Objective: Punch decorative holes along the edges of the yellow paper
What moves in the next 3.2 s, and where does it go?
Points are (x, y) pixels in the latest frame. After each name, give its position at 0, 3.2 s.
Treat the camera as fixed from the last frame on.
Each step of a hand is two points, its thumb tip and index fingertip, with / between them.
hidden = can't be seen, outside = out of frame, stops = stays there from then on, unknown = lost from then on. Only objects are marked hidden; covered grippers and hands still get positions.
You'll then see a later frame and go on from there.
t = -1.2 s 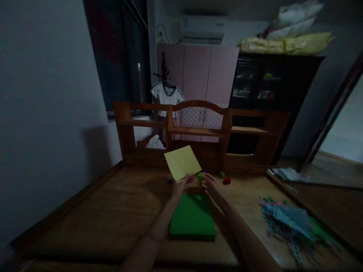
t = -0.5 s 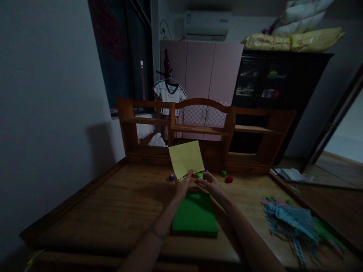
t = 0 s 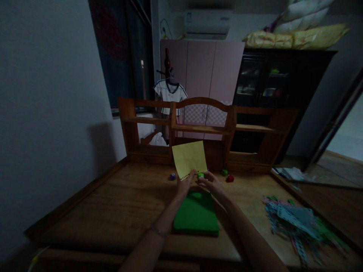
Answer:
left hand: (195, 171)/(192, 168) (200, 174)/(199, 173)

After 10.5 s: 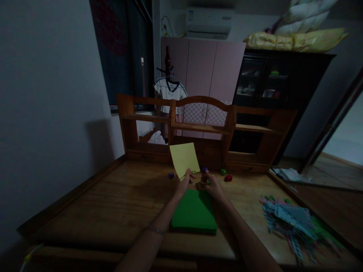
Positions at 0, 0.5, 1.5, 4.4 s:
yellow paper sheet: (184, 160) (185, 160) hidden (203, 161)
green craft punch: (208, 181) (207, 182) (218, 177) hidden
right hand: (205, 184)/(203, 181) (206, 185)/(202, 180) (211, 178)/(208, 174) (214, 170)/(211, 173)

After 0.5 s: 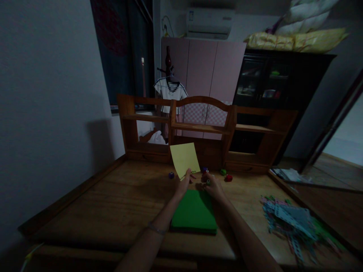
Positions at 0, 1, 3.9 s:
yellow paper sheet: (185, 160) hidden (203, 161)
green craft punch: (208, 182) (218, 177) hidden
right hand: (206, 185)/(203, 180) (212, 178)/(208, 174) (214, 170)/(211, 173)

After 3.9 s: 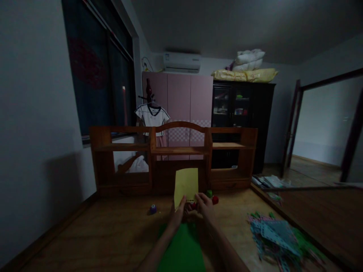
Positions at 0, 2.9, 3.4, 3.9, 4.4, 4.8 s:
yellow paper sheet: (186, 187) (178, 186) (180, 187) (167, 185) (153, 191) (153, 191)
right hand: (197, 196)/(195, 199) (203, 195)/(202, 197) (197, 198)/(195, 199) (206, 193)/(202, 191) (218, 191)/(210, 193) (203, 202)/(209, 206)

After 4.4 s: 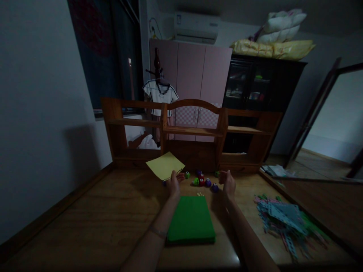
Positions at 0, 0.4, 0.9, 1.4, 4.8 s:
yellow paper sheet: (166, 166) (165, 166) (170, 166) (181, 166) (189, 166)
purple craft punch: (215, 187) (214, 188) (213, 170) (204, 177) (200, 180)
left hand: (176, 171)/(180, 174) (175, 171)/(179, 174) (179, 170)/(183, 174) (191, 173)/(193, 177) (193, 173)/(190, 171)
right hand: (230, 172)/(220, 173) (213, 181)/(218, 184) (214, 172)/(212, 171) (204, 179)/(202, 175) (199, 185)/(201, 178)

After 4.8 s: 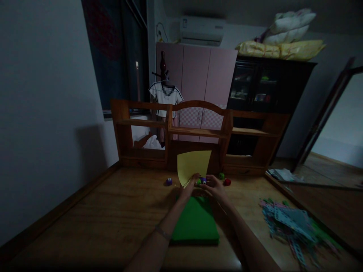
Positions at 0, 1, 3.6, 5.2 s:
left hand: (197, 174)/(194, 172) (200, 174)/(201, 176) (202, 178)/(204, 179) (202, 176)/(200, 173)
right hand: (203, 186)/(204, 179) (205, 183)/(205, 179) (208, 180)/(206, 181) (211, 176)/(208, 180)

